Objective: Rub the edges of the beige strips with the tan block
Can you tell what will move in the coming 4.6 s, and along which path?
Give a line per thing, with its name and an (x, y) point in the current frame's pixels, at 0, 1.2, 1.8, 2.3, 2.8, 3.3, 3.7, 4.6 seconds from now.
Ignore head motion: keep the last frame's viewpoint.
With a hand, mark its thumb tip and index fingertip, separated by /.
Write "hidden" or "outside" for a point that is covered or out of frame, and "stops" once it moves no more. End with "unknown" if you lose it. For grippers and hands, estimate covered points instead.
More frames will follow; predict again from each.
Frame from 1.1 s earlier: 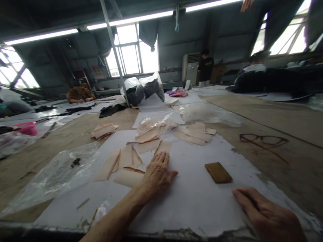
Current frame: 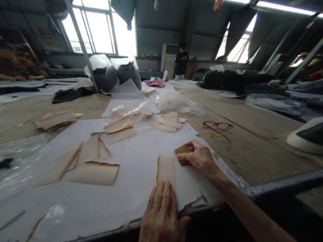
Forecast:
tan rubbing block: (183, 154) (174, 163) (162, 156) (158, 152) (165, 155) (165, 159) (158, 157) (159, 160)
left hand: (186, 216)/(177, 187) (181, 209)/(174, 187) (171, 205)/(173, 188) (168, 207)/(172, 188) (170, 208)/(171, 186) (166, 204)/(171, 187) (167, 202)/(172, 186) (169, 203)/(172, 188)
right hand: (179, 153)/(186, 147) (170, 155)/(173, 153) (163, 151)/(164, 149) (161, 144)/(163, 143) (167, 145)/(169, 145) (167, 146)/(169, 147) (161, 147)/(163, 147) (161, 151)/(163, 151)

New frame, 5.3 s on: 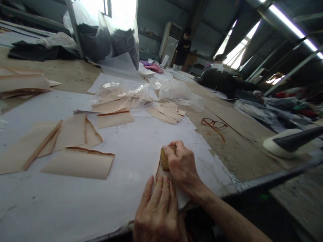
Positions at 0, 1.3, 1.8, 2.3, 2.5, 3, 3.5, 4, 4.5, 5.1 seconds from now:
tan rubbing block: (166, 158) (163, 136) (160, 144) (160, 151) (160, 138) (177, 133) (159, 147) (172, 130) (160, 144) (166, 155)
beige strip with brown edge: (166, 177) (168, 172) (167, 173) (167, 176) (167, 174) (168, 171) (168, 174) (168, 170) (168, 172) (168, 173)
right hand: (170, 143)/(170, 144) (169, 128)/(170, 128) (164, 135)/(164, 135) (165, 139)/(165, 140) (166, 130)/(167, 131) (182, 125)/(181, 126) (163, 136)/(164, 137) (178, 123)/(177, 123) (165, 135)/(165, 136) (171, 139)/(169, 140)

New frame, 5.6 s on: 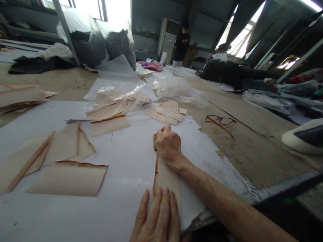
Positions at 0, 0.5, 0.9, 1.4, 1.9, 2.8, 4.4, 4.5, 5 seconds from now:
tan rubbing block: (156, 141) (157, 160) (152, 143) (166, 159) (155, 140) (154, 139) (157, 151) (154, 147) (157, 136)
left hand: (181, 218)/(176, 196) (179, 218)/(178, 197) (182, 220)/(176, 197) (182, 223)/(178, 198) (182, 222)/(176, 197) (170, 215)/(175, 195) (173, 209)/(178, 196) (175, 209)/(178, 194) (183, 222)/(176, 198)
right hand: (162, 129)/(162, 130) (162, 145)/(162, 145) (156, 134)/(157, 135) (169, 141)/(167, 142) (160, 131)/(161, 131) (159, 133)/(160, 133) (160, 138)/(160, 139) (159, 137)/(160, 138) (162, 125)/(163, 126)

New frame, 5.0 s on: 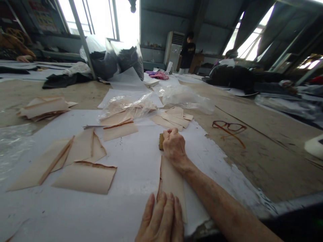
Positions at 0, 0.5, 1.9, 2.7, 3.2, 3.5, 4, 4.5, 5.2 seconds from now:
tan rubbing block: (162, 141) (161, 154) (162, 145) (163, 164) (155, 165) (153, 162) (151, 150) (156, 162) (163, 157)
beige strip with brown edge: (172, 184) (172, 186) (171, 186) (172, 194) (156, 190) (152, 186) (152, 184) stops
left hand: (186, 227)/(180, 202) (188, 227)/(181, 202) (187, 226)/(180, 204) (168, 215)/(174, 208) (156, 213)/(166, 192) (173, 211)/(169, 190) (176, 212)/(169, 188) (174, 210)/(169, 188) (171, 211)/(169, 190)
right hand: (167, 131)/(168, 132) (163, 142)/(162, 142) (168, 135)/(168, 134) (159, 151)/(159, 153) (154, 151)/(153, 151) (154, 148)/(154, 149) (153, 138)/(155, 139) (156, 148)/(156, 148) (160, 142)/(160, 144)

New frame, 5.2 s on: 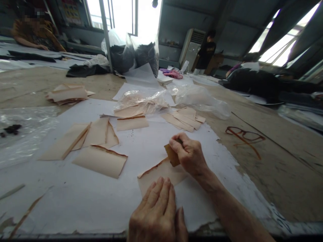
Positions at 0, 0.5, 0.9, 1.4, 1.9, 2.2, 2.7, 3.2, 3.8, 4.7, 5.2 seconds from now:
tan rubbing block: (173, 154) (159, 146) (183, 142) (174, 168) (196, 170) (173, 182) (179, 179) (200, 172) (174, 193) (160, 166) (157, 151)
beige strip with brown edge: (161, 176) (157, 177) (165, 181) (157, 187) (154, 187) (151, 185) (153, 188) (152, 187) (152, 189) (147, 192) (148, 189)
left hand: (177, 205)/(177, 186) (176, 206)/(177, 186) (172, 206)/(179, 195) (153, 206)/(169, 195) (179, 227)/(174, 193) (176, 227)/(171, 194) (175, 221)/(169, 194) (174, 219)/(170, 195) (174, 220)/(169, 198) (158, 213)/(168, 200) (166, 221)/(169, 196)
right hand: (172, 139)/(171, 141) (164, 137)/(165, 138) (188, 129)/(186, 130) (173, 151)/(172, 155) (192, 154)/(191, 157) (171, 162)/(169, 168) (178, 159)/(179, 161) (190, 165)/(185, 165) (171, 168)/(173, 177) (162, 150)/(164, 153) (163, 143)/(163, 145)

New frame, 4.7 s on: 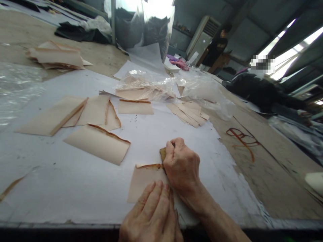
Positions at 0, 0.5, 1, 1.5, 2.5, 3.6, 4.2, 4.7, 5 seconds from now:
tan rubbing block: (165, 158) (162, 141) (172, 166) (163, 150) (175, 155) (160, 141) (156, 157) (152, 144) (161, 138)
beige strip with brown edge: (153, 184) (154, 182) (156, 185) (156, 183) (158, 188) (156, 186) (152, 188) (149, 185) (152, 185)
left hand: (165, 207)/(176, 194) (172, 215)/(178, 191) (172, 215)/(179, 191) (172, 215)/(178, 191) (171, 215)/(179, 194) (171, 216)/(177, 192) (173, 217)/(177, 189) (174, 220)/(177, 191) (173, 217)/(177, 191)
right hand: (170, 142)/(170, 145) (170, 135)/(169, 136) (181, 147)/(177, 149) (174, 138)/(172, 139) (183, 138)/(175, 143) (171, 130)/(168, 132) (162, 144)/(160, 144) (159, 133)/(159, 135) (171, 125)/(168, 128)

